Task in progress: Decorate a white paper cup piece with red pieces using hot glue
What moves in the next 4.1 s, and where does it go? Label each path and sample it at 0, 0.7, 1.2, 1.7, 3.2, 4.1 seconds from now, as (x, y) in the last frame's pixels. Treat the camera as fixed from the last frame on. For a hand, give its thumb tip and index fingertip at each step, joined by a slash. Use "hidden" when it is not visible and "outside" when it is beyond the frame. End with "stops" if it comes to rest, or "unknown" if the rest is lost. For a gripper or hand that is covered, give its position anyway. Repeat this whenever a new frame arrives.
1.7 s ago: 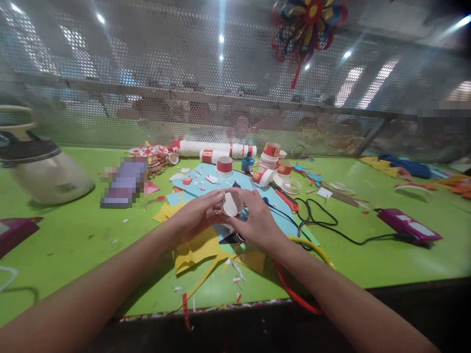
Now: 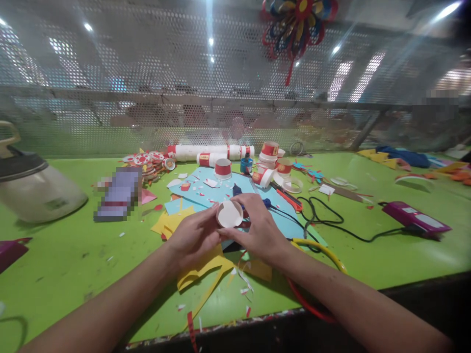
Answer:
round white cup base with red decoration: (230, 214) (222, 212) (223, 214) (232, 198) hidden (142, 216)
left hand: (223, 204)/(237, 203) (215, 197)/(229, 199) (215, 198)/(230, 203) (213, 197)/(231, 202) (158, 205)/(154, 200) (217, 211)/(219, 216)
right hand: (221, 230)/(228, 207) (227, 227)/(224, 201) (226, 225)/(225, 205) (237, 203)/(225, 203) (227, 227)/(222, 216) (237, 198)/(235, 207)

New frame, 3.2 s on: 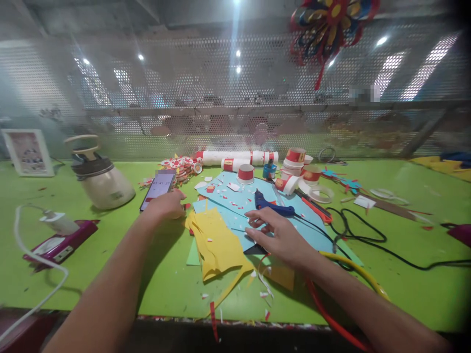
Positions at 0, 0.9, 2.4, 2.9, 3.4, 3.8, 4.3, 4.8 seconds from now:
short stack of red and white paper cups: (236, 165) (236, 165) (231, 158) (233, 178) (245, 210) (246, 212) (263, 194) (232, 154)
red and white paper cup: (228, 165) (228, 165) (222, 159) (219, 176) (228, 207) (229, 208) (208, 185) (237, 222)
left hand: (187, 204)/(184, 199) (239, 213)/(240, 218) unknown
right hand: (248, 229)/(244, 218) (259, 202)/(257, 210) (232, 158)/(234, 153) (240, 190)/(241, 170) (247, 230)/(247, 196) (250, 231)/(249, 197) (267, 209)/(270, 185) (238, 155)/(237, 148)

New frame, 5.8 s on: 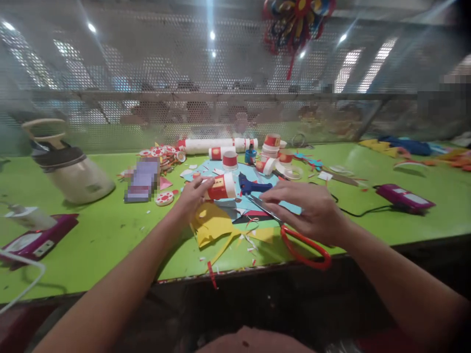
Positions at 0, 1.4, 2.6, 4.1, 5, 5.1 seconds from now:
red and white paper cup: (220, 187) (209, 171) (239, 183) (195, 170) stops
large scissors with red and yellow handles: (282, 222) (274, 182) (275, 188) (250, 211) (252, 217) (252, 217)
left hand: (216, 180)/(217, 182) (210, 178)/(203, 161) (233, 190)/(229, 177) (186, 162)/(196, 157) stops
right hand: (269, 204)/(261, 203) (270, 196)/(258, 179) (254, 185)/(258, 168) (239, 209)/(238, 216) (236, 208)/(235, 218) (236, 207)/(235, 217)

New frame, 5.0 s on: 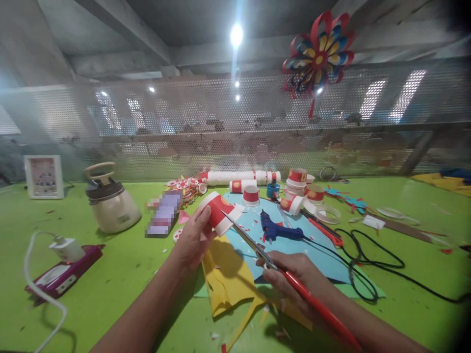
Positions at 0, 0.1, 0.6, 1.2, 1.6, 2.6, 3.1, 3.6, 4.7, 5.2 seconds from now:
red and white paper cup: (220, 213) (220, 212) (224, 213) (230, 217) (229, 217) (213, 215) (217, 208) (228, 212) (230, 205) (230, 205)
large scissors with red and yellow handles: (280, 270) (279, 268) (280, 269) (278, 269) (278, 269) (282, 254) (277, 255) (273, 258) (278, 258) (278, 258)
left hand: (211, 206)/(218, 199) (211, 206)/(218, 199) (213, 208)/(220, 199) (218, 211)/(225, 202) (217, 212)/(226, 203) (207, 218)/(205, 198) (216, 219)/(213, 200) (226, 224)/(220, 206) (227, 219)/(217, 203) (227, 219)/(221, 202)
right hand: (262, 271)/(260, 280) (262, 270)/(260, 278) (264, 273)/(267, 287) (263, 270)/(261, 281) (262, 272)/(267, 284) (274, 264)/(273, 265) (265, 262)/(267, 244) (263, 265)/(264, 242) (275, 259)/(265, 246) (269, 259)/(260, 250)

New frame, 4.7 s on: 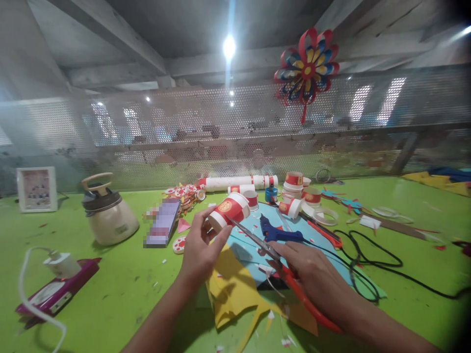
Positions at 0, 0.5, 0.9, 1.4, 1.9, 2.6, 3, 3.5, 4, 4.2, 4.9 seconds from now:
left hand: (228, 226)/(217, 210) (228, 226)/(221, 209) (224, 222)/(220, 205) (229, 223)/(223, 211) (224, 220)/(222, 211) (224, 221)/(223, 218) (223, 222)/(217, 214) (229, 222)/(220, 213) stops
right hand: (277, 264)/(266, 252) (271, 264)/(262, 256) (271, 265)/(268, 267) (269, 266)/(265, 268) (269, 266)/(268, 273) (271, 263)/(262, 262) (267, 266)/(262, 266) (269, 269)/(268, 277) (269, 269)/(266, 276) (267, 267)/(267, 276) (267, 266)/(266, 274)

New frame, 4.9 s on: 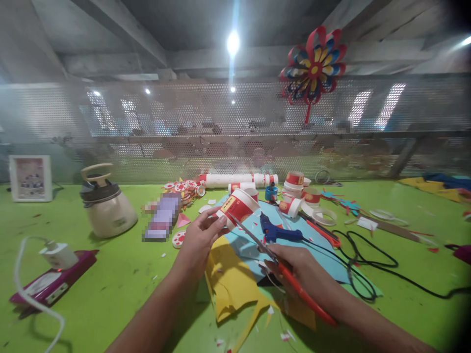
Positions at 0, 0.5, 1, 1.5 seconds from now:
left hand: (227, 216)/(224, 208) (234, 222)/(228, 209) (238, 224)/(228, 208) (228, 215)/(225, 208)

